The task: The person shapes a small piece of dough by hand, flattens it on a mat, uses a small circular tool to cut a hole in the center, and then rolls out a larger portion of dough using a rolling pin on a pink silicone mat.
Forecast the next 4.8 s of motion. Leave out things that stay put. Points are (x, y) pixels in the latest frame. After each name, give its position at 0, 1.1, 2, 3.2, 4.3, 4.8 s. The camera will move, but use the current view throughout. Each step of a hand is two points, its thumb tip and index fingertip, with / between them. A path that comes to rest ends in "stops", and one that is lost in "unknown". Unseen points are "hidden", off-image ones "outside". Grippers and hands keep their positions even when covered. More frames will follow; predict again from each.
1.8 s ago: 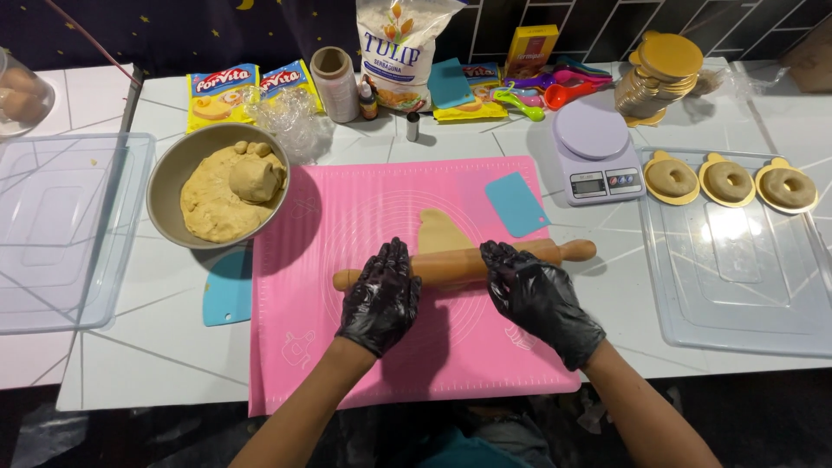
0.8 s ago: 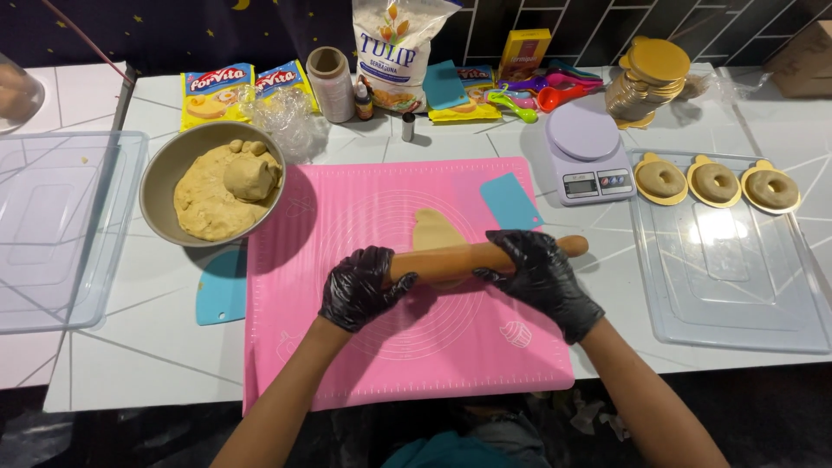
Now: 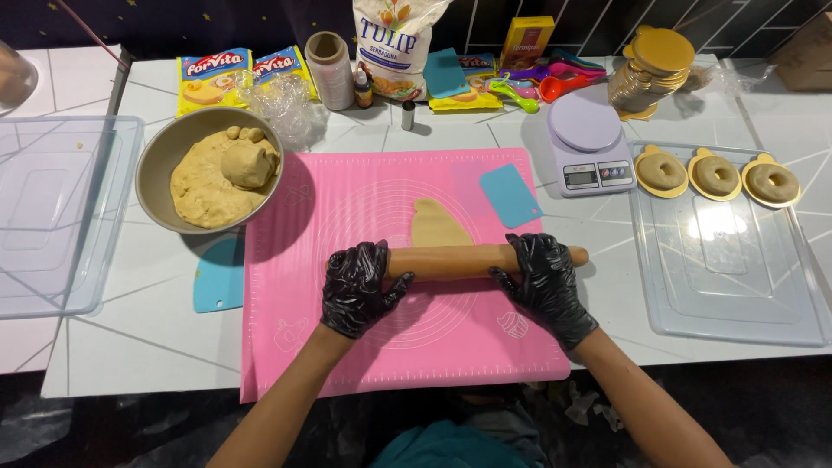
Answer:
wooden rolling pin: (456, 261) (453, 226) (456, 259) (452, 252) (452, 243) (453, 263)
left hand: (411, 272)/(385, 241) (405, 203)/(378, 187) (407, 264)/(383, 229) (392, 254)/(378, 236) (399, 242)/(370, 241) (400, 267)/(376, 239)
right hand: (494, 271)/(506, 236) (485, 197)/(501, 177) (489, 266)/(503, 234) (493, 246)/(508, 203) (499, 229)/(511, 216) (506, 268)/(508, 236)

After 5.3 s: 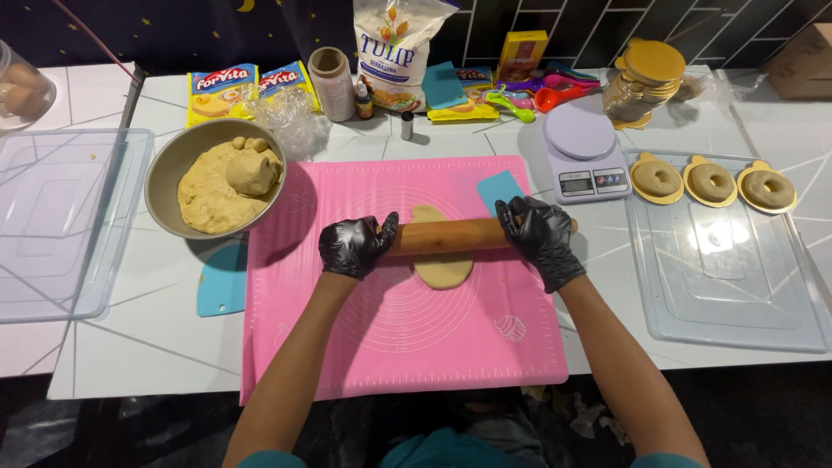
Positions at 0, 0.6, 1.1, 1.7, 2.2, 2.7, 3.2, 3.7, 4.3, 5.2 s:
wooden rolling pin: (451, 235) (456, 279) (450, 243) (454, 274) (451, 221) (452, 213) (451, 230) (453, 257) (449, 214) (448, 241)
left hand: (408, 228)/(384, 236) (402, 309)/(379, 270) (404, 242)/(374, 241) (404, 298)/(382, 258) (390, 187)/(372, 199) (387, 154)/(376, 169) (393, 208)/(373, 216) (399, 265)/(379, 235) (388, 184)/(370, 196) (399, 244)/(372, 228)
right hand: (500, 215)/(516, 215) (505, 294)/(518, 252) (499, 228)/(518, 230) (507, 282)/(511, 248) (499, 167)/(508, 191) (515, 141)/(503, 174) (502, 205)/(515, 211) (491, 276)/(505, 227) (492, 175)/(513, 182) (492, 241)/(507, 211)

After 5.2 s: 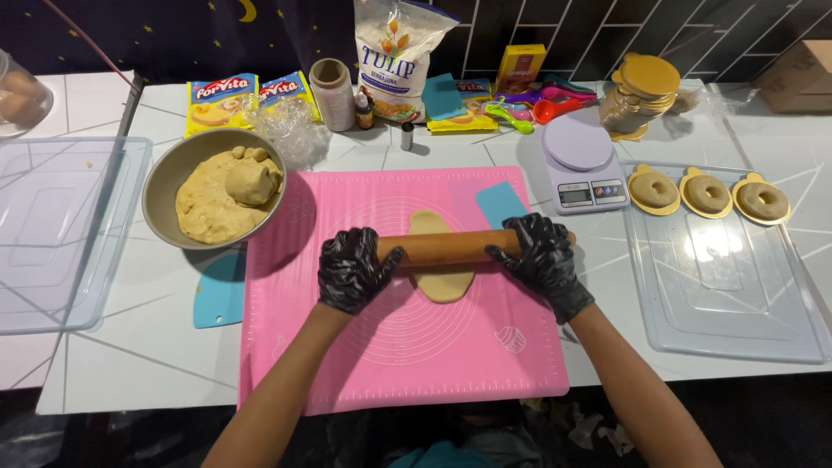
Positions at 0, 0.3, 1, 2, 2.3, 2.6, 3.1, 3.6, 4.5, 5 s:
wooden rolling pin: (449, 248) (446, 219) (447, 242) (448, 230) (451, 258) (447, 238) (448, 239) (452, 233) (454, 255) (454, 260)
left hand: (399, 251)/(372, 235) (393, 195)/(369, 206) (397, 242)/(371, 225) (399, 222)/(371, 222) (399, 273)/(373, 241) (396, 229)/(369, 233) (396, 242)/(374, 225) (412, 230)/(381, 228) (394, 261)/(370, 237) (387, 266)/(367, 244)
right hand: (492, 248)/(507, 218) (498, 187)/(512, 195) (500, 233)/(507, 219) (494, 216)/(513, 215) (505, 266)/(518, 230) (498, 227)/(514, 219) (501, 237)/(514, 213) (503, 224)/(519, 213) (509, 260)/(521, 217) (510, 257)/(531, 215)

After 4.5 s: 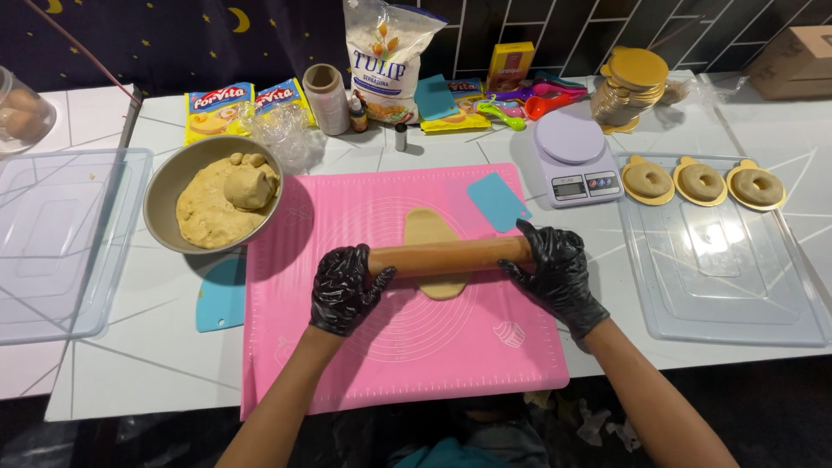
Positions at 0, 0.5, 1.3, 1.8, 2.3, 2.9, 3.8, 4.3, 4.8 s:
wooden rolling pin: (450, 257) (449, 262) (450, 249) (453, 254) (457, 274) (454, 292) (450, 279) (449, 237) (448, 262)
left hand: (390, 266)/(366, 243) (384, 271)/(363, 250) (384, 261)/(355, 219) (387, 273)/(354, 229) (394, 304)/(358, 260) (399, 325)/(355, 283) (396, 300)/(351, 260) (385, 213)/(346, 189) (393, 271)/(349, 235)
right hand: (505, 261)/(515, 218) (505, 258)/(523, 215) (508, 251)/(531, 202) (512, 256)/(536, 210) (518, 295)/(549, 235) (508, 314)/(548, 261) (508, 283)/(537, 235) (504, 211)/(529, 177) (509, 259)/(531, 216)

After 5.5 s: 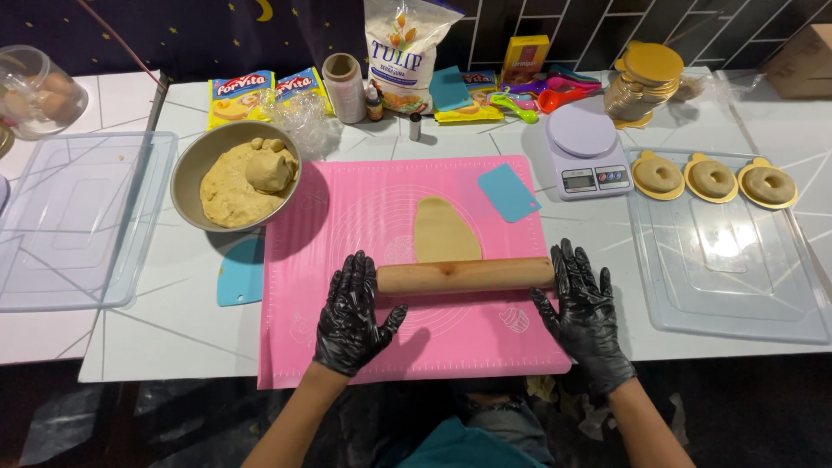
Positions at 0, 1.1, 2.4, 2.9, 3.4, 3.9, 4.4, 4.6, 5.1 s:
wooden rolling pin: (465, 276) (459, 201) (466, 291) (458, 241) (458, 212) (462, 262) (464, 257) (462, 232) (461, 223)
left hand: (404, 302)/(368, 260) (389, 131)/(363, 122) (413, 338)/(366, 285) (397, 227)/(361, 196) (386, 173)/(357, 158) (404, 283)/(367, 243) (401, 261)/(369, 223) (399, 207)/(373, 185) (396, 187)/(371, 170)
right hand: (535, 291)/(555, 246) (529, 167)/(542, 148) (545, 306)/(554, 266) (526, 223)/(542, 189) (521, 170)/(533, 151) (537, 257)/(541, 224) (535, 253)/(538, 228) (544, 205)/(534, 187) (529, 197)/(538, 174)

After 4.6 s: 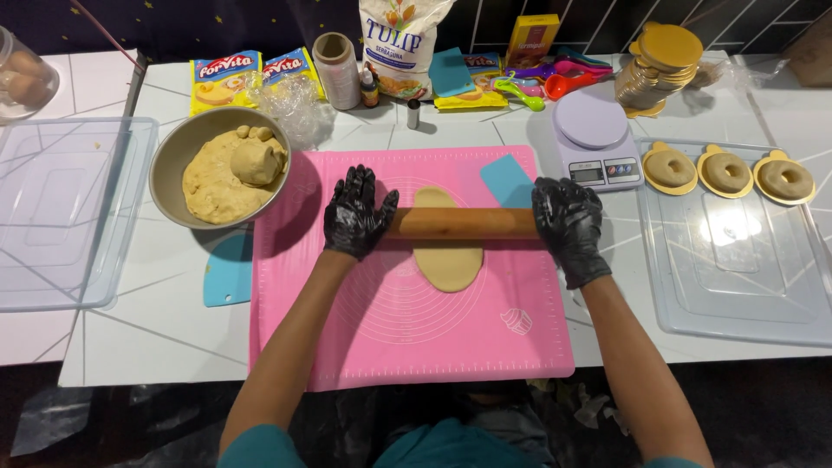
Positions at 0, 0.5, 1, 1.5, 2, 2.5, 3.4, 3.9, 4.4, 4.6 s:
wooden rolling pin: (463, 224) (461, 214) (458, 246) (460, 262) (449, 267) (416, 247) (443, 261) (442, 276) (445, 220) (447, 226)
left hand: (397, 197)/(370, 173) (394, 176)/(368, 158) (399, 249)/(363, 211) (426, 331)/(372, 285) (447, 379)/(393, 326) (378, 316)/(334, 285) (353, 277)/(326, 249) (376, 277)/(326, 241) (374, 170)/(340, 148) (378, 180)/(344, 156)
right hand: (549, 196)/(539, 177) (533, 187)/(542, 163) (533, 244)/(533, 216) (523, 230)/(529, 195) (477, 199)/(479, 166) (400, 170)/(415, 144) (485, 243)/(495, 207) (491, 285)/(509, 243) (487, 173)/(512, 154) (484, 191)/(507, 165)

